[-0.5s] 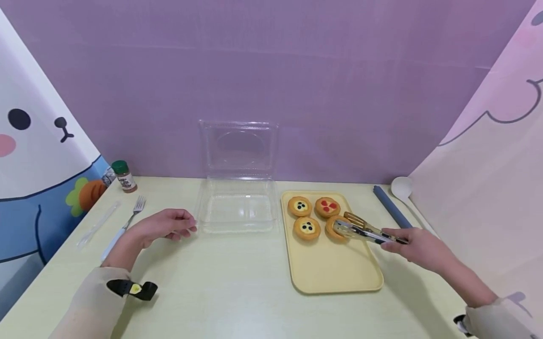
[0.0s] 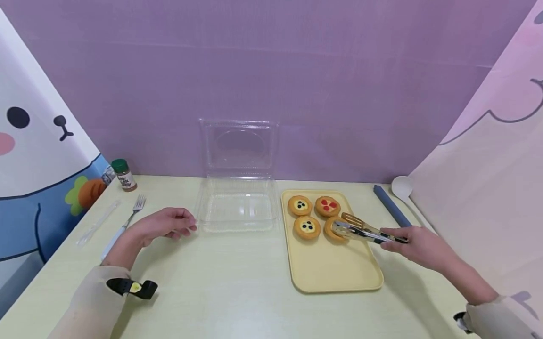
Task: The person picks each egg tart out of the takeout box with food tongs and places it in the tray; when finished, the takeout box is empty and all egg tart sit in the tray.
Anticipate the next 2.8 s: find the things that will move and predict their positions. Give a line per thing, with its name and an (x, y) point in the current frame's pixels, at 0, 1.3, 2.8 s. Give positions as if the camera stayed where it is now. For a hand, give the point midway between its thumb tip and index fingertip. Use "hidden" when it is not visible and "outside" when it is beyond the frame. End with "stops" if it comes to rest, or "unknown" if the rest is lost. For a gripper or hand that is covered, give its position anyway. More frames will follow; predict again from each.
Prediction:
metal food tongs: (365, 231) (365, 231) (379, 212)
right hand: (380, 238) (379, 238) (390, 219)

